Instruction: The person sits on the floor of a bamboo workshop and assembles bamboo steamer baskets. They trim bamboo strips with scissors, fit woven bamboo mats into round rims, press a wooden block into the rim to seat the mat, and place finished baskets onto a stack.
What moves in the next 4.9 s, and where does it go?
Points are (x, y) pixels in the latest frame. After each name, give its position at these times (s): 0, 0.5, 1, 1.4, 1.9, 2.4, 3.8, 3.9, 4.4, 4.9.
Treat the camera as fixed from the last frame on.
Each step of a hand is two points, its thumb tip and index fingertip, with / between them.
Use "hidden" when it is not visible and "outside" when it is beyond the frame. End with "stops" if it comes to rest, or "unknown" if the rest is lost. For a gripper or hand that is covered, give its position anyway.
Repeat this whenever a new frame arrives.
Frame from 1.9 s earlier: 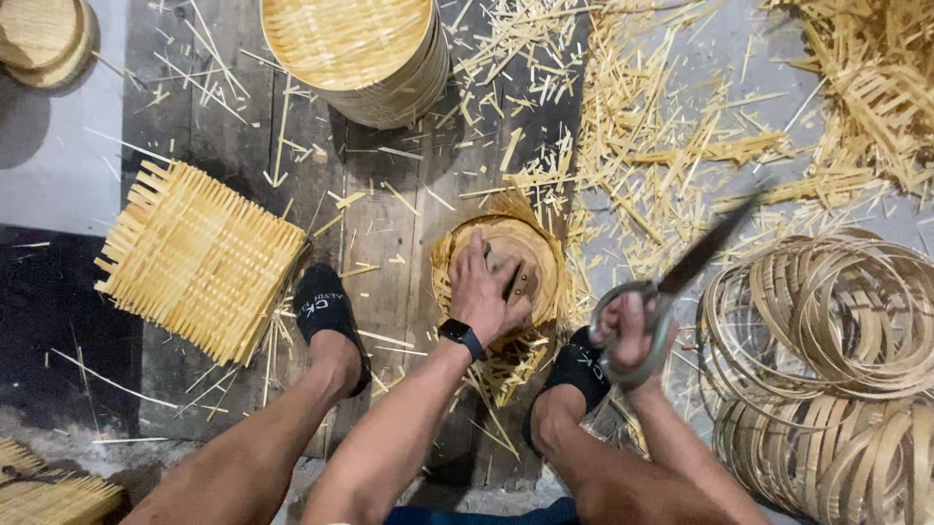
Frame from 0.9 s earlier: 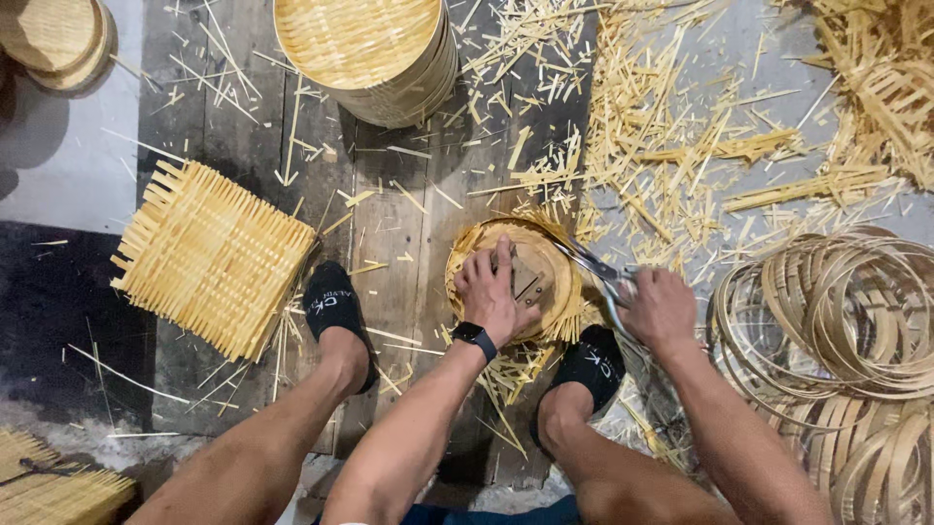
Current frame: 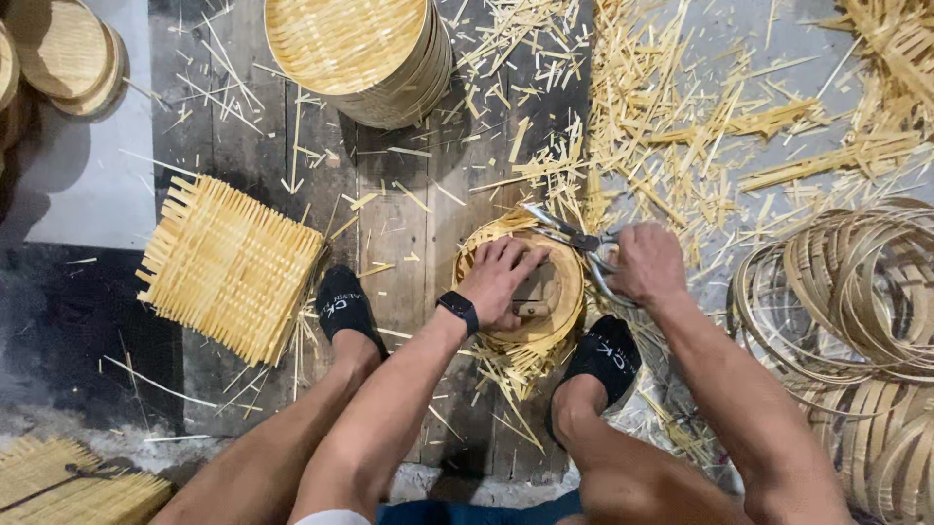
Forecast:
large metal scissors: (584, 244) (603, 245) (598, 237) (603, 246) (601, 238) (597, 253) (609, 248) (599, 244) (614, 233) (688, 224)
round wooden press block with handle: (525, 286) (525, 274) (521, 278) (514, 271) (517, 273) (515, 276) (523, 275) (525, 275) (519, 278) (520, 281)
round woven bamboo mat: (520, 286) (519, 277) (517, 278) (510, 269) (512, 272) (513, 275) stops
bamboo rim hoop: (520, 286) (519, 277) (517, 278) (510, 269) (512, 272) (513, 275) stops
left hand: (515, 325)/(548, 248) (530, 309)/(519, 236) (511, 315)/(533, 245) (544, 293)/(478, 234) (523, 310)/(502, 230) (513, 318)/(522, 240) (560, 301)/(538, 237) (560, 300)/(539, 235) (540, 328)/(556, 262) (555, 297)/(519, 247)
right hand: (619, 261)/(638, 246) (626, 258)/(639, 251) (612, 258)/(639, 236) (617, 267)/(641, 236) (615, 251)/(640, 234) (604, 278)/(643, 266) (629, 265)/(650, 241) (622, 265)/(645, 243) (630, 258)/(645, 235) (649, 228)/(692, 250)

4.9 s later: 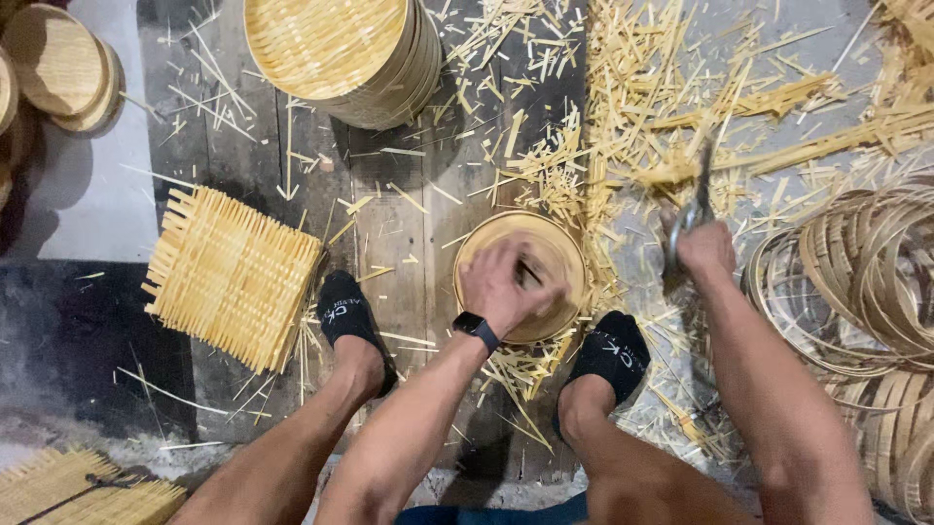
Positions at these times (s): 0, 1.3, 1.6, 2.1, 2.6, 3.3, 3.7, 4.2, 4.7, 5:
round wooden press block with handle: (522, 277) (532, 289) (532, 273) (536, 258) (546, 264) (649, 269) (644, 272) (641, 277) (635, 278) (622, 276)
round woven bamboo mat: (520, 277) (534, 286) (534, 274) (537, 257) (525, 252) (481, 251) (476, 245) (392, 14) outside outside
bamboo rim hoop: (520, 277) (534, 286) (534, 274) (537, 257) (525, 252) (481, 251) (476, 245) (392, 14) outside outside
left hand: (559, 292)/(521, 242) (483, 263)/(474, 259) (477, 255)/(478, 250) (512, 305)/(514, 302) (487, 268)/(490, 244) (423, 202)/(423, 241) (548, 267)/(530, 240) (384, 129)/(395, 101) (346, 89)/(357, 79) (351, 87)/(364, 67)
right hand: (658, 215)/(704, 236) (593, 284)/(590, 283) (600, 279)/(591, 283) (582, 293)/(576, 301) (539, 273)/(584, 247) (693, 276)/(652, 245) (686, 278)/(656, 251) (683, 279)/(660, 251) (673, 280)/(650, 256) (662, 277)/(640, 251)

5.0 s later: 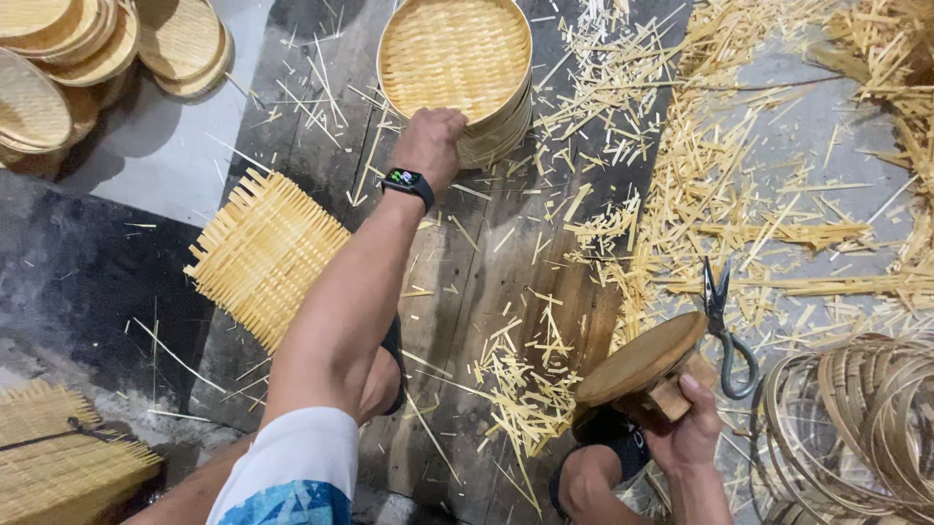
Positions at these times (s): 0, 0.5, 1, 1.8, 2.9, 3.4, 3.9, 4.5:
round wooden press block with handle: (648, 366) (637, 348) (668, 317) (562, 376) hidden hidden hidden hidden
round woven bamboo mat: (454, 57) (454, 57) (468, 35) (587, 282) (550, 329) (538, 348) (521, 335) (547, 345)
bamboo rim hoop: (454, 57) (454, 57) (467, 36) (587, 279) (546, 326) (525, 344) (596, 264) (761, 252)
left hand: (445, 136)/(461, 123) (463, 141)/(458, 110) (448, 125)/(468, 107) (512, 354)/(542, 339) (482, 300)/(481, 290) (462, 328)/(457, 316) (469, 328)/(440, 298) (476, 324)/(463, 304)
right hand: (688, 378)/(668, 347) (650, 359)/(685, 338) (705, 335)/(683, 322) (634, 335)/(619, 325) (621, 335)/(635, 335) (622, 348)/(632, 342) (685, 323)/(679, 332) (633, 368)/(645, 354)

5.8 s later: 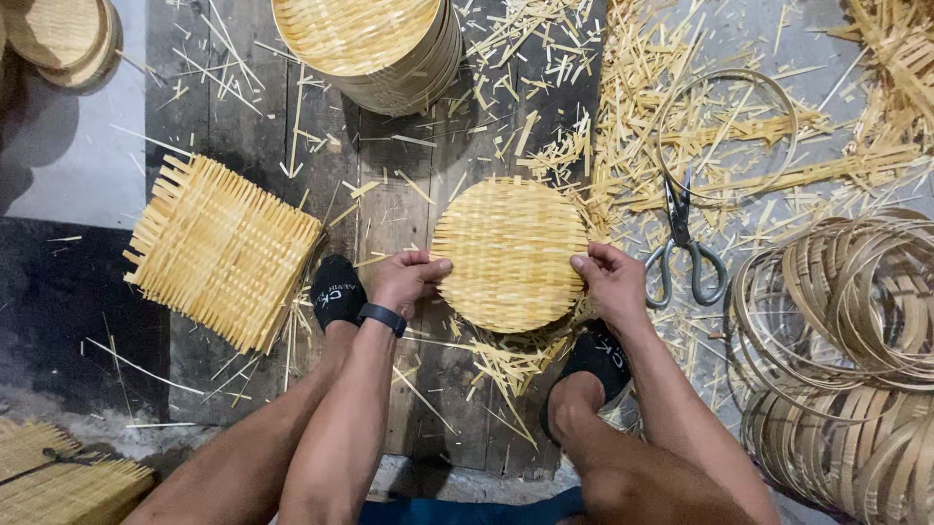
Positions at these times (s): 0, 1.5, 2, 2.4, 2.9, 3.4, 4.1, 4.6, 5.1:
round woven bamboo mat: (509, 254) (497, 282) (511, 267) stops
bamboo rim hoop: hidden hidden outside outside (875, 432) (576, 440) (541, 366) (551, 262) (534, 291)
left hand: (446, 264)/(432, 260) (461, 344)/(457, 342) (502, 378)/(500, 364) (516, 394)/(512, 376) (604, 378)/(615, 335) (504, 317)/(531, 329) (492, 249)/(486, 288) (447, 186)/(460, 211) (488, 179)/(482, 212)
right hand: (575, 258)/(581, 249) (550, 271)/(563, 259) (921, 472)/(917, 472) (874, 498)/(900, 508) outside/(922, 498) (551, 348)/(578, 332) (537, 276)/(560, 243) (668, 205)/(618, 215) (631, 198)/(607, 236)

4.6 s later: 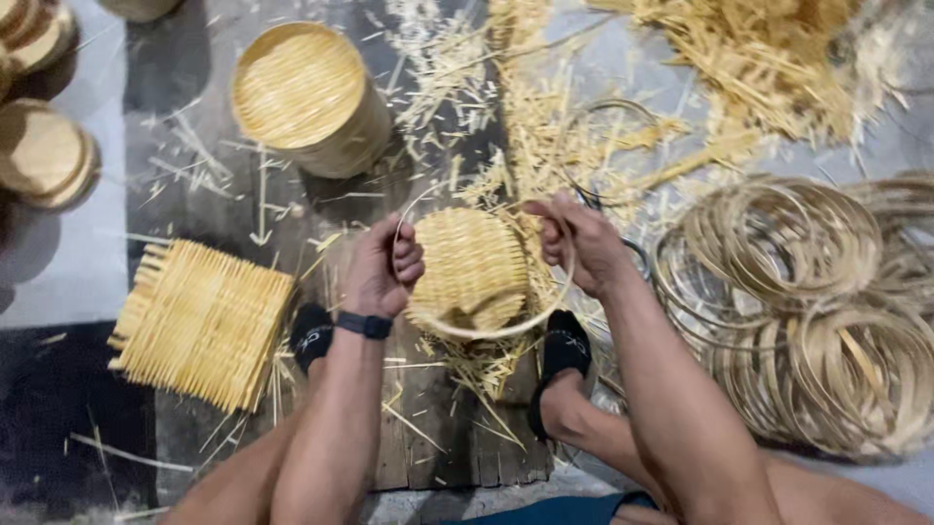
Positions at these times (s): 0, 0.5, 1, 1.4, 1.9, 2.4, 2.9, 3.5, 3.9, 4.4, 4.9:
bamboo rim hoop: (485, 260) (475, 284) (461, 255) (462, 220) (454, 234) (463, 270) (465, 271) (464, 271) (465, 269) (470, 273) (475, 271)
left hand: (390, 215)/(403, 234) (421, 203)/(420, 229) (378, 190)/(374, 220) (361, 221)/(383, 236) (359, 224)/(382, 235) (402, 275)/(397, 268) (405, 276)/(400, 271) (404, 279)/(398, 273) (408, 275)/(402, 270) (418, 262)/(398, 231) (453, 216)/(453, 216)
right hand: (558, 195)/(527, 212) (530, 195)/(520, 228) (539, 203)/(549, 249) (559, 197)/(539, 231) (532, 221)/(525, 220) (519, 251)/(525, 241) (521, 254)/(528, 246) (520, 252)/(527, 245) (521, 250)/(527, 244) (522, 254)/(529, 248) (443, 348)/(441, 290)

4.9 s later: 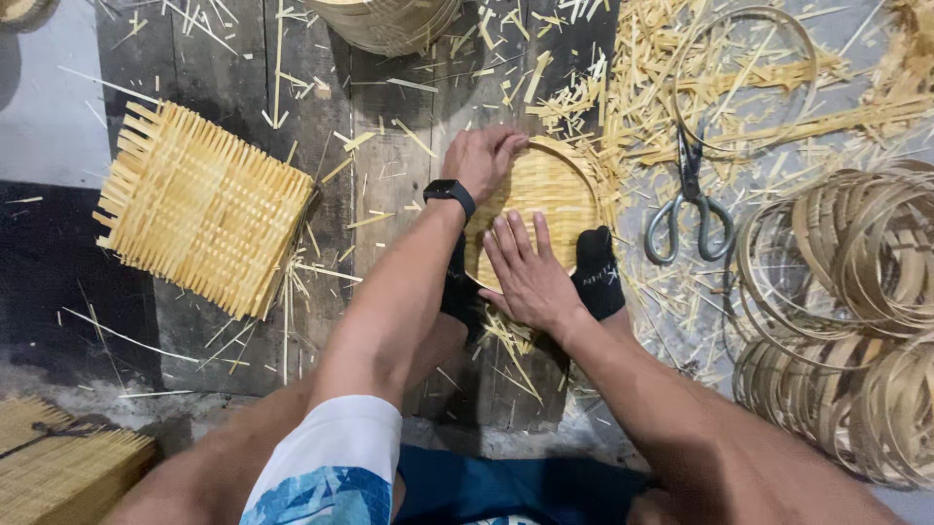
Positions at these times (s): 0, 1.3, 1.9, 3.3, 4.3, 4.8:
large metal scissors: (690, 191) (690, 191) (690, 191) (690, 191) (662, 281) (662, 246)
round wooden press block with handle: hidden hidden hidden (541, 174) (517, 205) (526, 213)
round woven bamboo mat: (536, 209) (524, 222) (519, 219) (561, 156) (520, 200) (527, 212)
bamboo rim hoop: (536, 213) (523, 225) (519, 220) (558, 151) (517, 202) (524, 213)
left hand: (522, 138)/(520, 135) (521, 144)/(511, 153) (461, 174)/(455, 176) (512, 174)/(512, 160) (530, 236)/(533, 178) (542, 242)/(558, 185)
right hand: (480, 294)/(491, 230) (552, 148)/(546, 150) (491, 135)/(508, 139) (893, 192)/(910, 197) (638, 303)/(652, 304) (636, 266)/(640, 278)

